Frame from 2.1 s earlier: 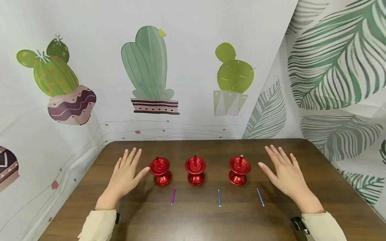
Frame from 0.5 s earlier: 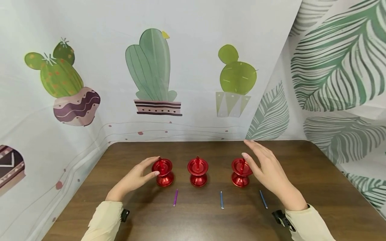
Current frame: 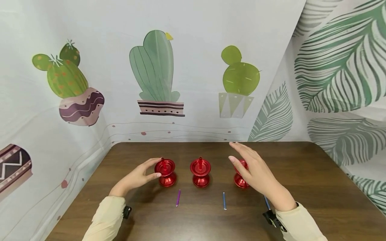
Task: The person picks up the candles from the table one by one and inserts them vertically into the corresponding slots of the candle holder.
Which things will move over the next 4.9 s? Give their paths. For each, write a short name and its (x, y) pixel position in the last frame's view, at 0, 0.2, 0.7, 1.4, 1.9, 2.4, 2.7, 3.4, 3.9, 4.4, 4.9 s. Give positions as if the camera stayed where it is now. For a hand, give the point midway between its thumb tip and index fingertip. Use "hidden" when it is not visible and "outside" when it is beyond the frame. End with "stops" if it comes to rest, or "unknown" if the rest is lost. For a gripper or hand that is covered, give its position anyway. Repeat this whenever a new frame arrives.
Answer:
thin purple candle: (179, 198) (179, 198) (179, 198) (179, 198) (179, 198) (177, 197) (175, 196) (173, 194) (167, 176) (162, 153) (163, 151)
right hand: (231, 153) (223, 153) (190, 169) (173, 189) (177, 197) (178, 196) (180, 195) (178, 195) (172, 180) (164, 157) (163, 151)

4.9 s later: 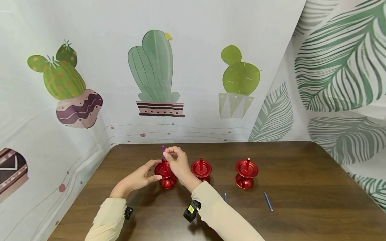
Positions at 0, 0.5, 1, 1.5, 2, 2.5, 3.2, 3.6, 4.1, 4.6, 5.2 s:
left hand: (162, 170) (162, 170) (163, 170) (162, 171) (162, 170) (156, 164) (176, 162) (194, 166) (200, 167) stops
right hand: (163, 153) (163, 159) (159, 158) (160, 160) (165, 162) (169, 165) (204, 162) (216, 171) (218, 185) (223, 198) (226, 203)

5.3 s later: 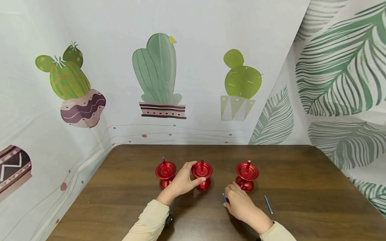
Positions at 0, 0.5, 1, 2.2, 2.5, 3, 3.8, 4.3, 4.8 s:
thin blue candle: (226, 199) (221, 199) (214, 171) (202, 156) stops
left hand: (201, 171) (201, 171) (201, 171) (201, 171) (201, 171) (201, 171) (200, 169) (209, 172) (232, 169)
right hand: (227, 204) (226, 200) (216, 174) (203, 158) (200, 158) (200, 159) (205, 163) (215, 163) (245, 161)

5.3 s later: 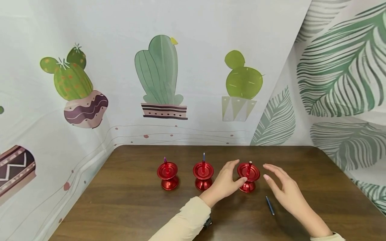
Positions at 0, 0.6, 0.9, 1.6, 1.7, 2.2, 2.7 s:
thin blue candle: (270, 206) (270, 206) (270, 206) (265, 204) (265, 204) (266, 180) (255, 155)
right hand: (265, 171) (264, 188) (267, 193) (269, 207) (269, 207) (270, 183) (258, 156)

